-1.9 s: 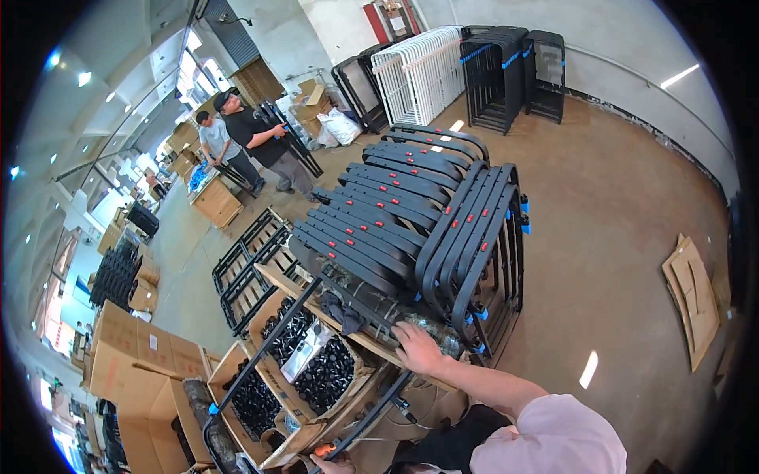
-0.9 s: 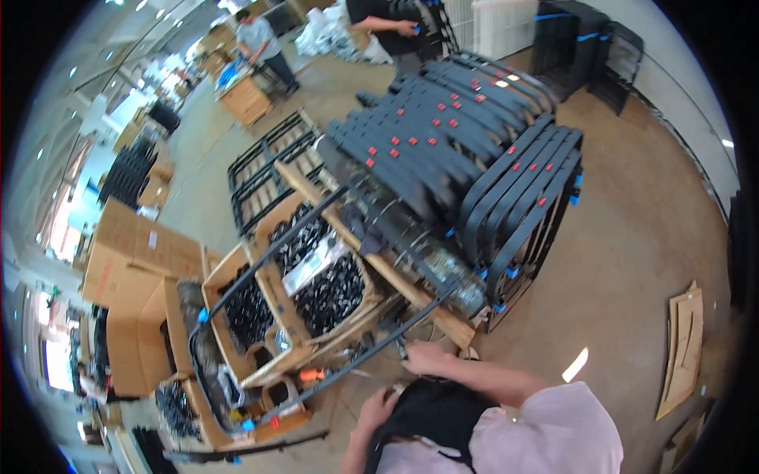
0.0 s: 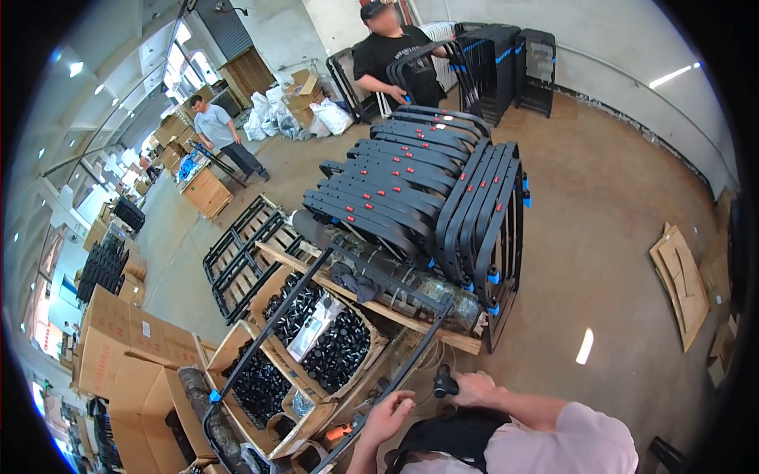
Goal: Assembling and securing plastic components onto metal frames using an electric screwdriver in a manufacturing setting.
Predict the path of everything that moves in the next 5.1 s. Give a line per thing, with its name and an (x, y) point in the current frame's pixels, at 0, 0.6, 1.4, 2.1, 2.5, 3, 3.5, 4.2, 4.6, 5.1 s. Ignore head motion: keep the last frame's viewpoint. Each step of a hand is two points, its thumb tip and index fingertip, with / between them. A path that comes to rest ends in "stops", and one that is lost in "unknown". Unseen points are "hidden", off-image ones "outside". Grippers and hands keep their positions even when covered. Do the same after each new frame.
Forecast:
black pneumatic drill: (445, 383) (509, 355) (443, 289) (446, 296) (446, 298) (448, 272) (316, 223) stops
left hand: (410, 403)/(413, 397) (483, 342)/(485, 334) (442, 276)/(447, 279) (445, 285)/(449, 286) (448, 286)/(452, 286) (440, 264)/(445, 268) (306, 210)/(316, 214) stops
right hand: (455, 398)/(460, 383) (512, 370)/(524, 368) (453, 305)/(468, 307) (454, 316)/(471, 318) (457, 319)/(465, 312) (443, 302)/(451, 303) (320, 237)/(328, 238) (317, 232)/(327, 234) (318, 235)/(329, 239) (322, 239)/(328, 241)

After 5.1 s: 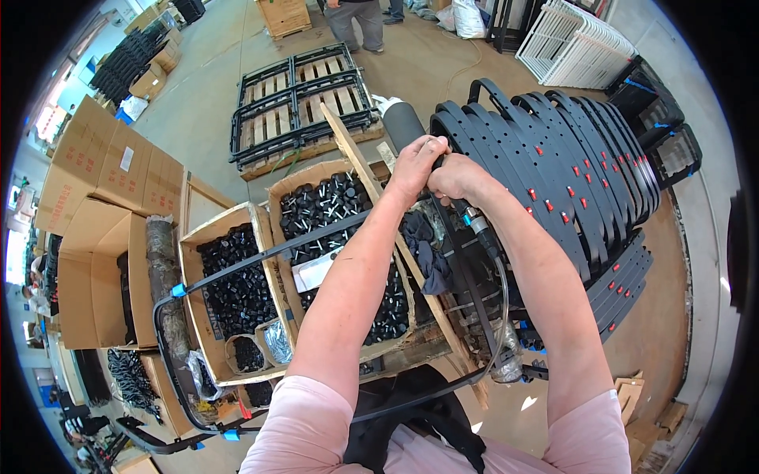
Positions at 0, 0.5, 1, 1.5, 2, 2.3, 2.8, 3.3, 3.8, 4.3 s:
black pneumatic drill: (439, 162) (450, 156) (259, 226) (250, 229) (254, 233) (254, 234) (249, 232) (321, 408) (327, 447) (332, 449)
left hand: (442, 139)/(448, 153) (453, 136)/(455, 146) (253, 204)/(266, 210) (241, 210)/(253, 218) (246, 216)/(261, 219) (245, 216)/(261, 220) (241, 212)/(254, 218) (318, 403)/(332, 396) (327, 446)/(335, 438) (332, 450)/(339, 441)
right hand: (436, 187)/(440, 194) (436, 183)/(447, 188) (254, 248)/(277, 254) (248, 249)/(269, 252) (254, 254)/(272, 261) (262, 257)/(270, 259) (257, 256)/(263, 257) (315, 425)/(342, 432) (327, 461)/(350, 457) (328, 462)/(350, 454)

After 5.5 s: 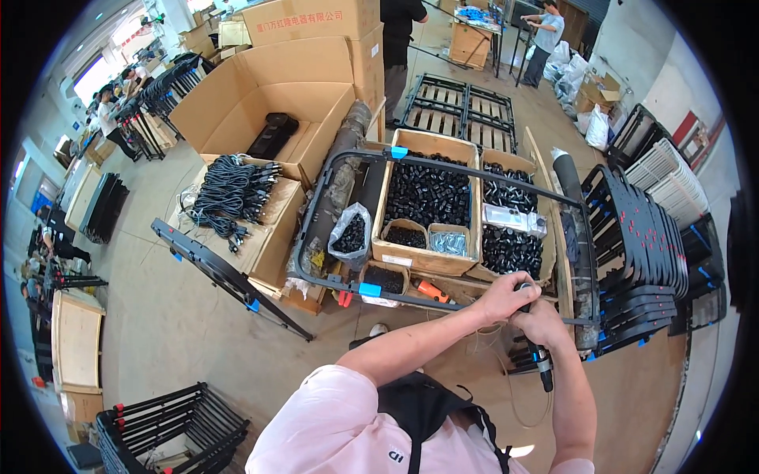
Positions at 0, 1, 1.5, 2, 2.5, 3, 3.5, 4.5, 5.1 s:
black pneumatic drill: (524, 301) (387, 213) (387, 212) (387, 209) (388, 205) (388, 209) (385, 209) (395, 212) (398, 210)
left hand: (539, 289)/(534, 292) (387, 196)/(377, 209) (388, 196)/(378, 209) (389, 194)/(374, 202) (390, 191)/(374, 198) (390, 192)/(373, 199) (389, 194)/(371, 202) (400, 198)/(382, 205) (402, 196)/(385, 200)
right hand: (513, 317)/(520, 312) (388, 228)/(395, 203) (390, 227)/(397, 203) (389, 225)/(396, 199) (387, 221)/(397, 192) unknown

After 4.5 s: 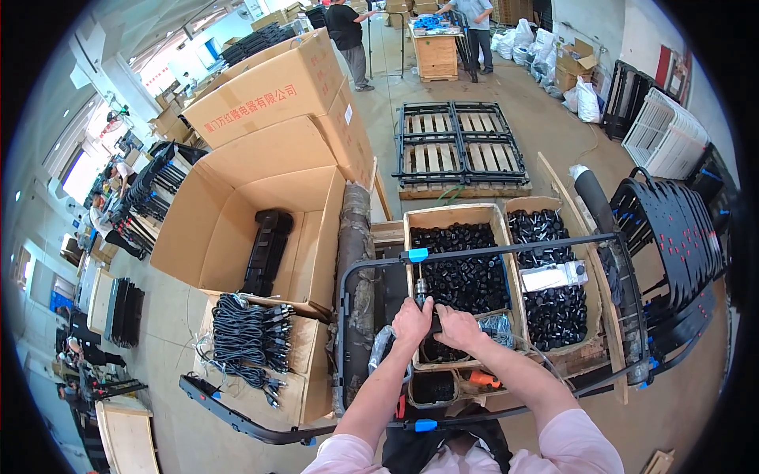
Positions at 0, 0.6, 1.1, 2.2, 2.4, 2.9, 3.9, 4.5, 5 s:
black pneumatic drill: (429, 316) (432, 311) (432, 307) (435, 314) (437, 320) (469, 417) (418, 459) stops
left hand: (431, 300)/(413, 308) (433, 296)/(414, 301) (432, 291)/(413, 298) (437, 295)/(418, 302) (438, 302)/(418, 308) (472, 400)/(463, 398) (415, 444)/(414, 448) stops
right hand: (437, 337)/(441, 311) (437, 333)/(443, 302) (437, 329)/(442, 294) (441, 332)/(441, 311) (441, 340)/(441, 315) (471, 437)/(478, 410) outside/(429, 453) outside/(430, 452) (426, 472)/(430, 445)

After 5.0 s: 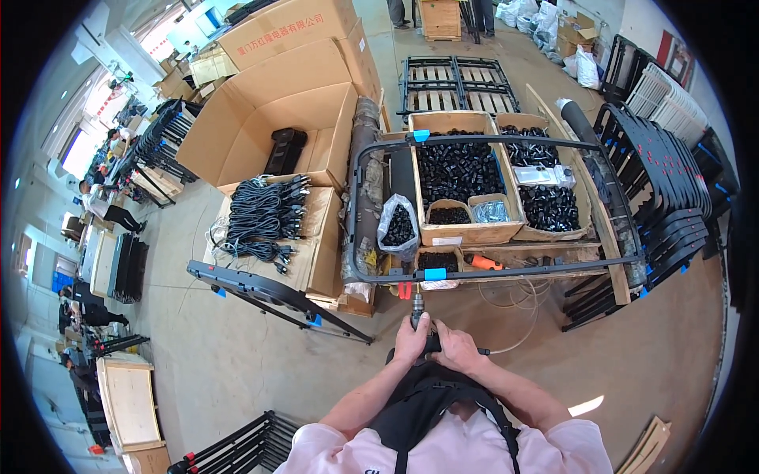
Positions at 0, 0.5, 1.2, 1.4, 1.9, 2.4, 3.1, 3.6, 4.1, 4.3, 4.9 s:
black pneumatic drill: (427, 334) (426, 332) (424, 339) (431, 348) (439, 340) (441, 336) (442, 333) (437, 345) (498, 341) (550, 313) (570, 259)
left hand: (425, 314)/(419, 325) (424, 311)/(418, 320) (421, 318)/(419, 327) (427, 325)/(426, 335) (436, 317)/(434, 325) (438, 311)/(431, 320) (439, 310)/(435, 318) (432, 322)/(432, 330) (483, 339)/(476, 340) (523, 306)/(521, 305) (526, 236)/(519, 225)
right hand: (435, 357)/(438, 321) (432, 351)/(433, 329) (430, 359)/(433, 340) (437, 365)/(440, 345) (444, 358)/(450, 332) (446, 354)/(454, 318) (448, 350)/(448, 331) (444, 359)/(444, 338) (492, 366)/(504, 346) (538, 333)/(551, 320) (562, 281)/(570, 268)

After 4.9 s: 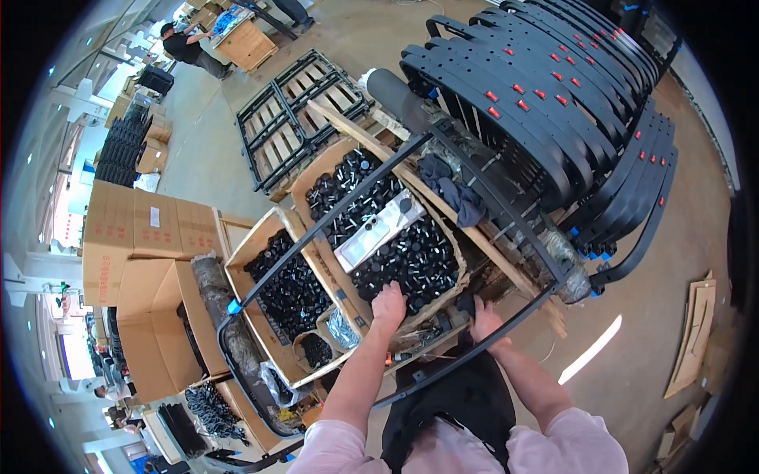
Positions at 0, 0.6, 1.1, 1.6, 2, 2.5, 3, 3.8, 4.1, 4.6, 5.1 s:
black plastic knob screw: hidden (407, 200) (412, 135) (415, 136) stops
black plastic knob screw: hidden hidden (445, 289) (520, 308) (542, 315) (569, 297) (561, 294) stops
left hand: (407, 297)/(395, 289) (401, 203)/(402, 198) (419, 136)/(414, 127) (424, 137)/(423, 126) (426, 136)/(416, 130) (422, 135)/(426, 121) stops
right hand: (475, 321)/(481, 297) (437, 268)/(438, 264) (447, 296)/(440, 287) (516, 314)/(520, 300) (539, 322)/(544, 309) (565, 305)/(570, 292) (557, 302)/(559, 288) (549, 297)/(566, 294) (551, 284)/(567, 281) (555, 307)/(573, 298) (571, 314)/(576, 310)

